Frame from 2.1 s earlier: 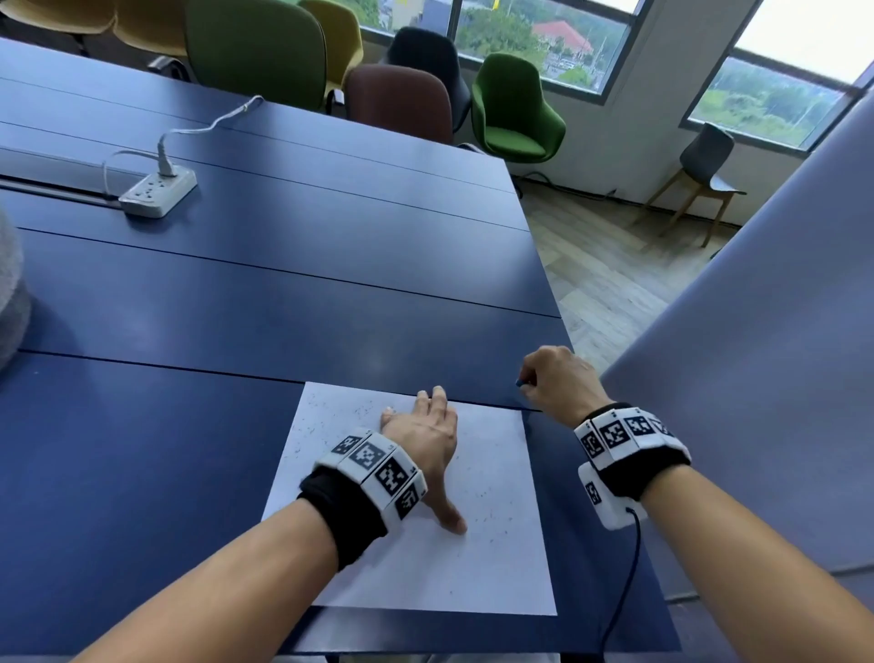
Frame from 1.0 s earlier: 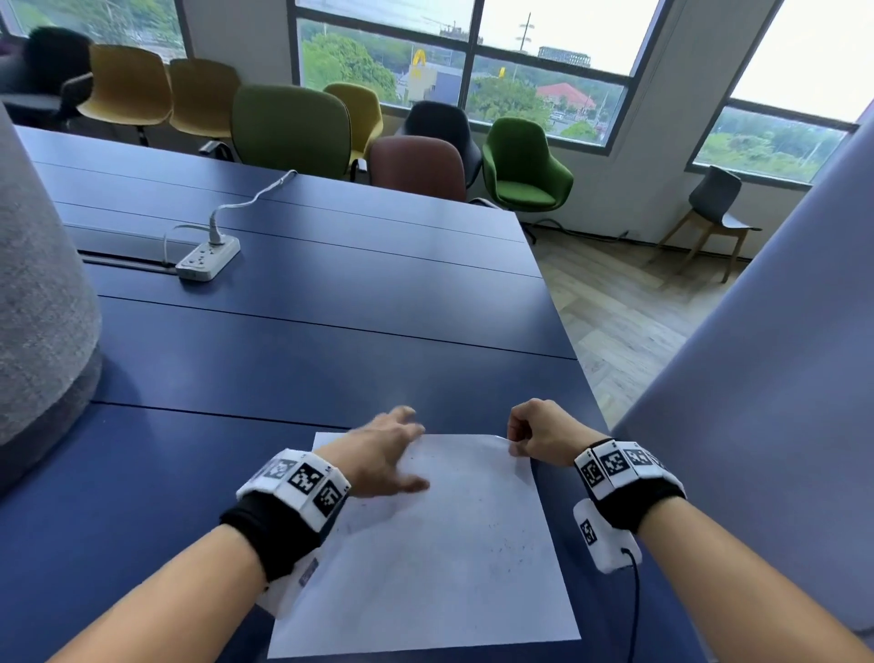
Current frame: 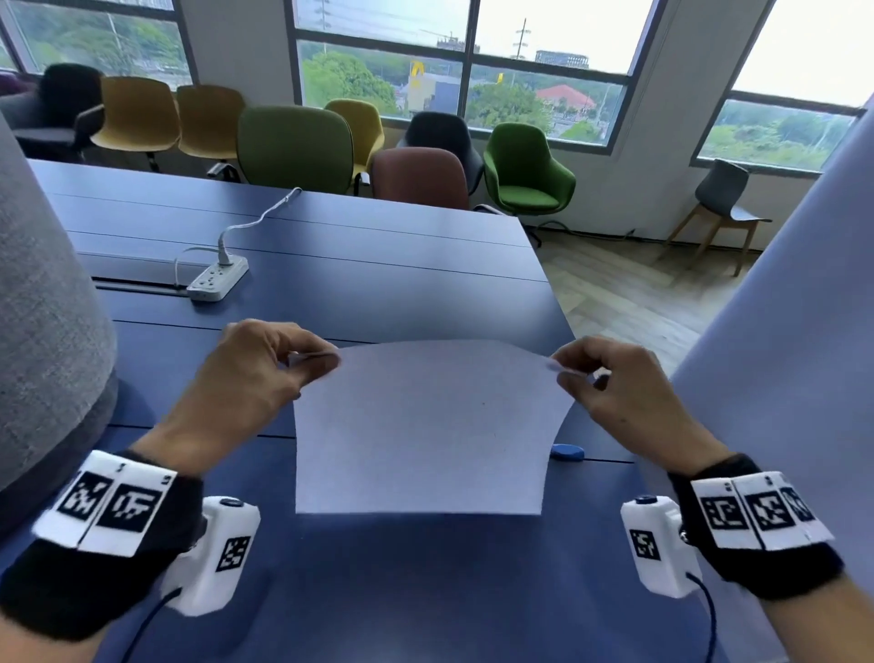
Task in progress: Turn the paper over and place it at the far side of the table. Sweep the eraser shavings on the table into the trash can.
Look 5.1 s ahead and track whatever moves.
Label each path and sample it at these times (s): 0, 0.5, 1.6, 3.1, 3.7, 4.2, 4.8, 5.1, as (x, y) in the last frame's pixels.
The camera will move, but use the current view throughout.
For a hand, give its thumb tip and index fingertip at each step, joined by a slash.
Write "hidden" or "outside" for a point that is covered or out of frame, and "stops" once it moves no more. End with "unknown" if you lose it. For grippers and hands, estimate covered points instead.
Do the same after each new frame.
white sheet of paper: (426, 428) (423, 404) (460, 355) (461, 370) stops
blue eraser: (567, 451) (567, 451) (552, 399) (522, 397) stops
eraser shavings: (519, 572) (519, 572) (519, 572) (519, 572) (519, 572) (519, 572) (519, 572) (508, 544)
left hand: (341, 361)/(343, 361) (331, 359)/(339, 356) (399, 295)/(399, 290) (484, 530)/(475, 463) (542, 519)/(538, 450) (576, 643)/(583, 542) (398, 548)/(317, 527) (542, 606)/(478, 513)
right hand: (560, 375)/(551, 367) (557, 381)/(551, 377) (554, 404)/(561, 405) (577, 557)/(578, 510) (587, 582)/(597, 531) (593, 590)/(600, 540) (591, 596)/(593, 540) (586, 595)/(600, 547)

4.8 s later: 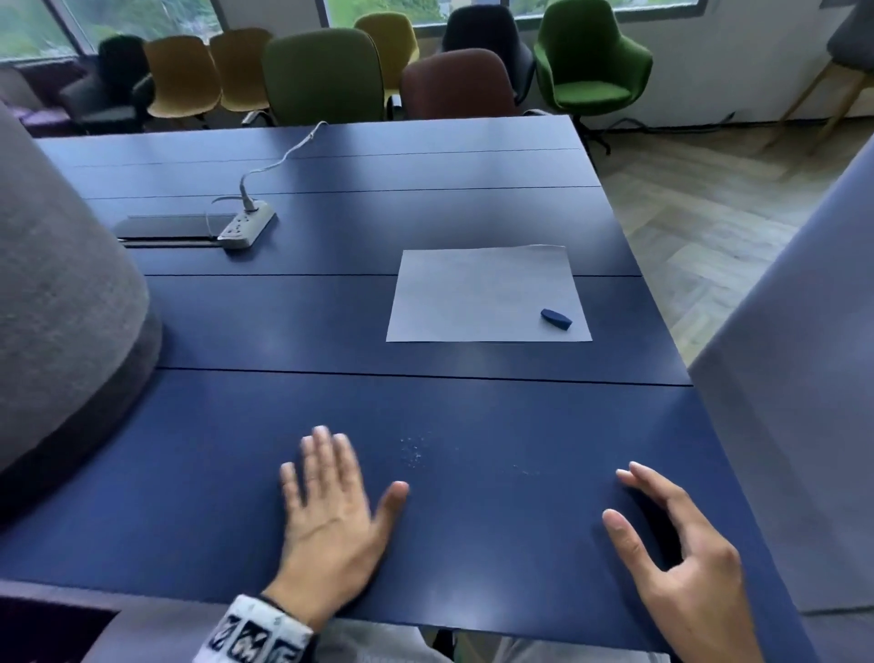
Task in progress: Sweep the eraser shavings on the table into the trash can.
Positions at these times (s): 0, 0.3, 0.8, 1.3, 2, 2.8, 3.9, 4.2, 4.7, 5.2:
eraser shavings: (411, 450) (509, 468) (682, 496) stops
left hand: (403, 476)/(339, 455) (542, 538)/(492, 441) (489, 544)/(431, 457) (372, 410)/(320, 372) (409, 429)/(346, 390) (421, 294)/(425, 317) (407, 365)/(413, 354) (415, 389)/(420, 371) (431, 422)/(440, 383) (449, 438)/(458, 391)
right hand: (610, 529)/(621, 470) (608, 528)/(628, 478) (612, 539)/(618, 488) (615, 535)/(619, 484) (629, 529)/(632, 481) (513, 549)/(534, 475) (445, 583)/(479, 513) (581, 531)/(627, 465) (613, 532)/(662, 467) (607, 550)/(649, 507)

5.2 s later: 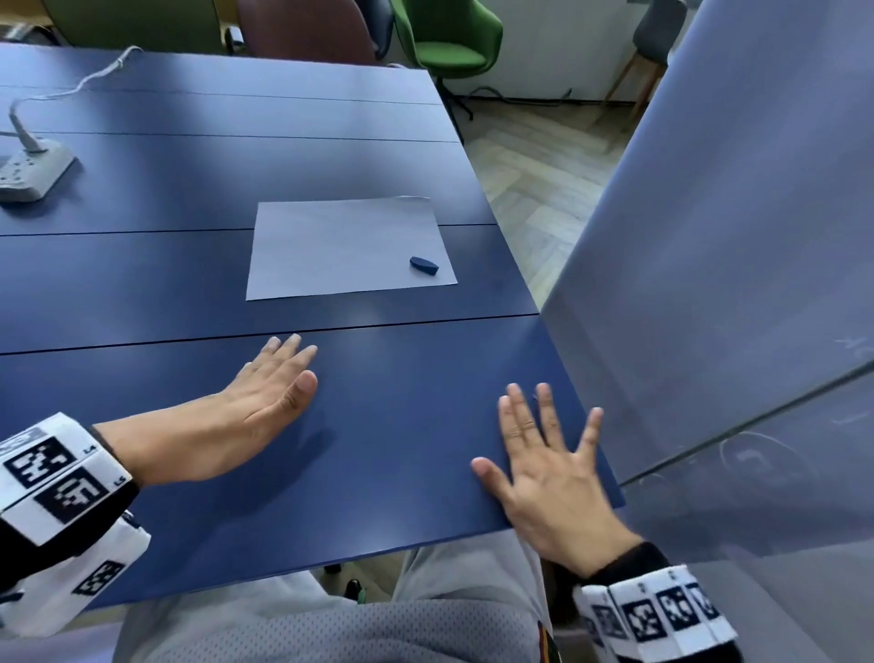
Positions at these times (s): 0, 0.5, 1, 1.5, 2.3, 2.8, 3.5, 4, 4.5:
small brown trash can: hidden hidden hidden hidden hidden (621, 569) (564, 573) (566, 600) (568, 585)
left hand: (312, 370)/(326, 334) (340, 371)/(339, 339) (362, 383)/(364, 343) (419, 411)/(395, 359) (565, 444)/(521, 374) (508, 397)/(485, 330) (520, 496)/(490, 362) (535, 499)/(521, 364) (495, 498)/(494, 358)
right hand: (477, 457)/(509, 418) (493, 509)/(516, 447) (502, 484)/(526, 428) (465, 435)/(496, 375) (520, 528)/(540, 466) (601, 457)/(585, 411) (594, 570)/(601, 565) (594, 581)/(609, 584) (594, 569)/(609, 564)

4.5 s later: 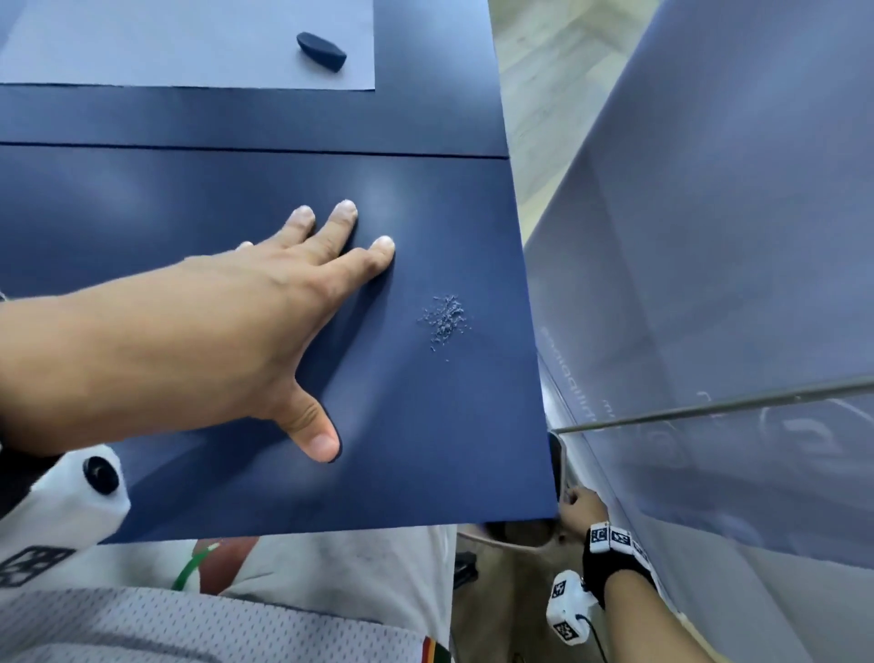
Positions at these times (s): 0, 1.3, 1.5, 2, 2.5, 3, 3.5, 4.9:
small brown trash can: (519, 519) (602, 399) (583, 404) (574, 423) (568, 435) (543, 433) (555, 423) (502, 490)
left hand: (334, 463)/(392, 222) (853, 487)/(607, 277) (396, 302)/(324, 196) (665, 453)/(587, 292) (583, 548)/(458, 329) (142, 445)/(112, 307) (793, 521)/(675, 359) (340, 474)/(337, 336)
right hand: (552, 510)/(570, 510) (698, 435)/(740, 458) (692, 447)/(731, 465) (679, 467)/(710, 485) (657, 481)/(687, 496) (631, 482)/(662, 496) (608, 474)/(633, 454) (542, 528)/(552, 517)

